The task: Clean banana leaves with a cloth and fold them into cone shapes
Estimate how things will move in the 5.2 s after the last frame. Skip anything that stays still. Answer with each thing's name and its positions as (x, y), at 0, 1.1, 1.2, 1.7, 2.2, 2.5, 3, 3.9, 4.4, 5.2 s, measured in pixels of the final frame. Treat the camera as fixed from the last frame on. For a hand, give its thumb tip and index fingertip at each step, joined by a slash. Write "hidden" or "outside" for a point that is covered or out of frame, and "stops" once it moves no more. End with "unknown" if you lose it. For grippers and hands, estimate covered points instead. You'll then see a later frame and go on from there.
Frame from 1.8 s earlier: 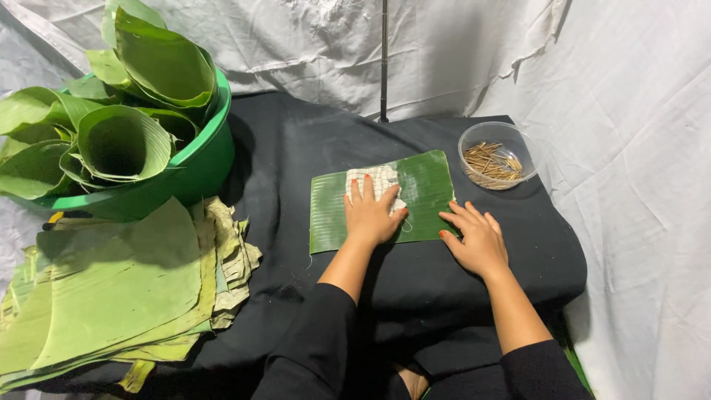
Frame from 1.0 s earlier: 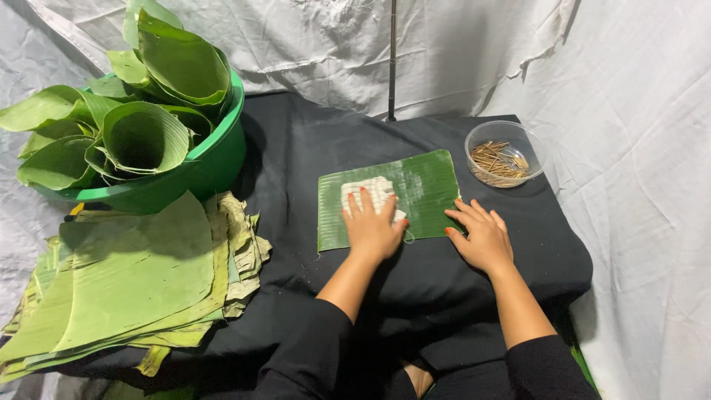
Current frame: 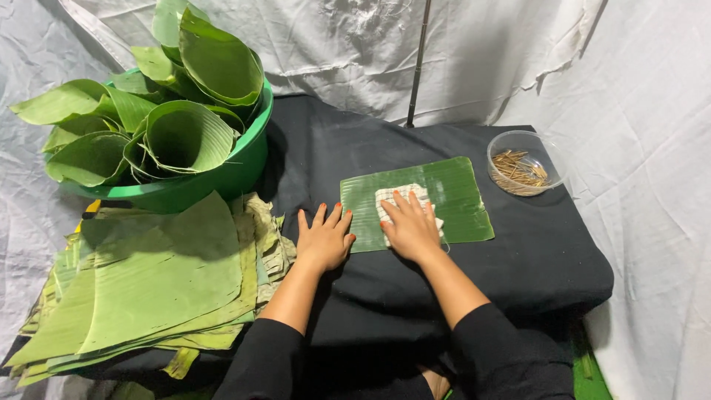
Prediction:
white checked cloth: (407, 211) (451, 189) (459, 188) (395, 188) (454, 178) (393, 193) (455, 192) (465, 207) (398, 214) (405, 200)
right hand: (384, 222)/(383, 203) (430, 197)/(426, 179) (437, 196)/(435, 178) (373, 200)/(369, 185) (429, 184)/(431, 168) (373, 211)/(369, 192) (431, 200)/(431, 182) (442, 218)/(440, 197) (380, 234)/(373, 214) (385, 219)/(380, 200)

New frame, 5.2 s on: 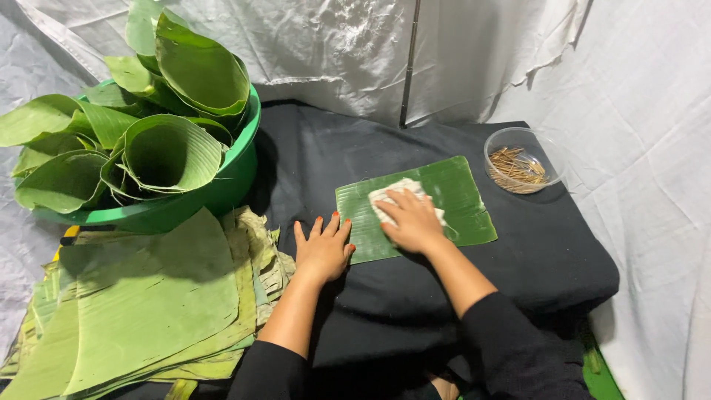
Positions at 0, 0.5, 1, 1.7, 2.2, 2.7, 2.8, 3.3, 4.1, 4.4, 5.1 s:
white checked cloth: (402, 203) (456, 183) (382, 206) (421, 216) (485, 221) (550, 224) (549, 224) (551, 230) stops
dark green banana leaf piece: (420, 206) (420, 206) (420, 206) (420, 206) (420, 206) (420, 206) (420, 206) (421, 211) (422, 203) (429, 214) (447, 251)
left hand: (349, 245)/(347, 224) (349, 246)/(345, 223) (350, 246)/(346, 224) (352, 247)/(347, 225) (351, 245)/(347, 222) (353, 245)/(348, 222) (353, 245)/(349, 222) (356, 264)/(356, 237) (345, 238)/(347, 241) (343, 247)/(350, 244) (328, 221)/(333, 208)
right hand: (383, 223)/(376, 204) (433, 195)/(431, 176) (363, 223)/(355, 206) (396, 231)/(391, 211) (459, 232)/(455, 209) (524, 234)/(520, 212) (522, 234)/(519, 212) (498, 243)/(496, 231) (496, 234)/(496, 230) (504, 241)/(506, 237) (555, 207)/(555, 198)

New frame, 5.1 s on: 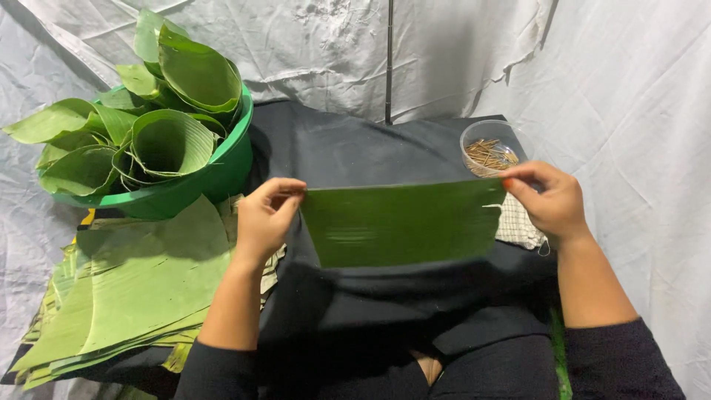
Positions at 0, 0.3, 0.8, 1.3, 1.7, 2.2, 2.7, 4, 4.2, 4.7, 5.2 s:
dark green banana leaf piece: (402, 222) (396, 209) (392, 218) (393, 221) (392, 224) (391, 225) (383, 213) (386, 197) (384, 195) (379, 186) (383, 194)
left hand: (298, 199)/(303, 188) (309, 178)/(308, 169) (314, 190)/(315, 183) (312, 192)/(315, 184) (313, 196)/(316, 194) (314, 196)/(317, 194) (309, 190)/(311, 187) (320, 188)/(318, 185) (312, 181)/(315, 183) (318, 162)/(305, 152) (381, 216)/(366, 163)
right hand: (504, 183)/(504, 175) (466, 157)/(466, 151) (437, 175)/(434, 170) (439, 184)/(436, 173) (440, 179)/(437, 174) (444, 167)/(437, 172) (428, 187)/(430, 169) (412, 206)/(398, 193) (395, 215)/(391, 204) (412, 195)/(420, 174) (409, 200)/(412, 164)

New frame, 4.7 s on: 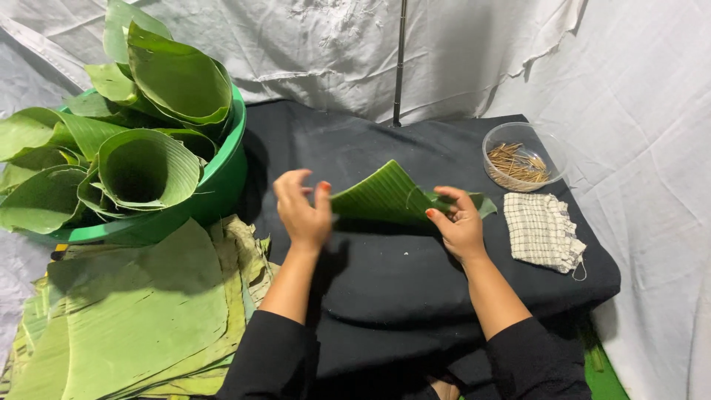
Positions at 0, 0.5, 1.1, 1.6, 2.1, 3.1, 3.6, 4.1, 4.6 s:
dark green banana leaf piece: (391, 201) (396, 210) (398, 209) (397, 195) (406, 217) (414, 219) (426, 221) (419, 206) (417, 205)
left hand: (326, 181)/(310, 169) (396, 237)/(380, 180) (398, 255)/(386, 188) (384, 224)/(364, 180) (393, 250)/(395, 233) (389, 260)/(408, 224) (399, 252)/(399, 245) (394, 230)/(402, 221) (404, 283)/(405, 208)
right hand: (428, 211)/(437, 187) (427, 220)/(430, 180) (412, 221)/(410, 156) (423, 201)/(429, 133) (414, 214)/(399, 146) (441, 230)/(413, 159) (443, 232)/(430, 165) (435, 209)/(436, 153) (433, 176)/(439, 188)

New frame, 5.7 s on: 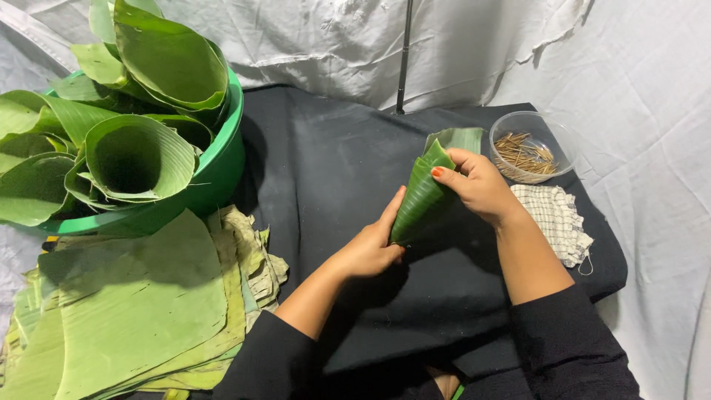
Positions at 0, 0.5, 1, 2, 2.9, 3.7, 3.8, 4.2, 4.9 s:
dark green banana leaf piece: (425, 192) (427, 201) (427, 205) (429, 200) (481, 117) (477, 114) (474, 109) (478, 106) (489, 103)
left hand: (406, 254)/(408, 185) (405, 257)/(409, 192) (411, 266)/(411, 202) (412, 241)/(418, 219) (489, 157)/(477, 145) (492, 161)/(481, 147) (490, 162)/(478, 146) (477, 160)/(464, 141) (489, 168)/(462, 141)
right hand: (426, 171)/(430, 177) (429, 161)/(434, 172) (424, 161)/(428, 171) (436, 152)/(437, 154) (562, 143)/(564, 132) (531, 153)/(528, 157) (534, 146)/(530, 150) (528, 155)/(523, 151) (518, 150)/(509, 152)

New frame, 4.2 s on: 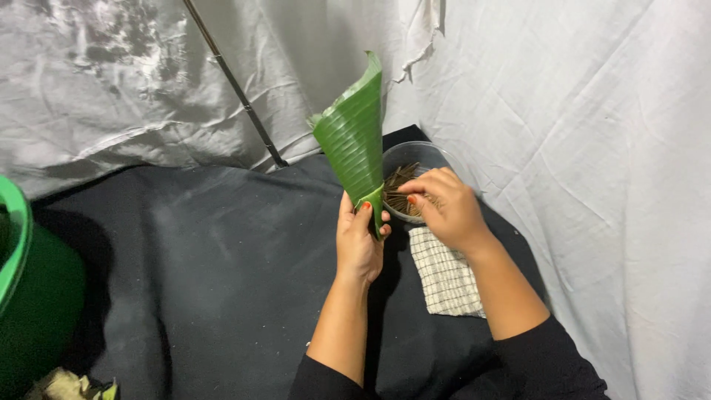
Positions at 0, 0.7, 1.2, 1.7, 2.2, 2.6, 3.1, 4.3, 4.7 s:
dark green banana leaf piece: (355, 142) (365, 138) (374, 136) (378, 134) (378, 133) (375, 135) (399, 136) (412, 140) (410, 139)
wooden toothpick: (394, 193) (384, 199) (383, 202) (382, 202) (383, 207) (385, 210) (390, 209) (400, 204) (398, 203)
left hand: (367, 203)/(353, 180) (380, 210)/(350, 181) (383, 214)/(356, 181) (380, 214)/(353, 178) (378, 215)/(353, 177) (383, 216)/(354, 180) (386, 215)/(366, 179) (382, 210)/(376, 178) (380, 211)/(376, 180)
right hand: (410, 195)/(405, 192) (399, 192)/(391, 196) (404, 194)/(390, 200) (398, 197)/(387, 201) (391, 201)/(390, 205) (390, 200)/(390, 206) (396, 206)/(407, 207) (402, 202)/(428, 202) (401, 202)/(429, 201)

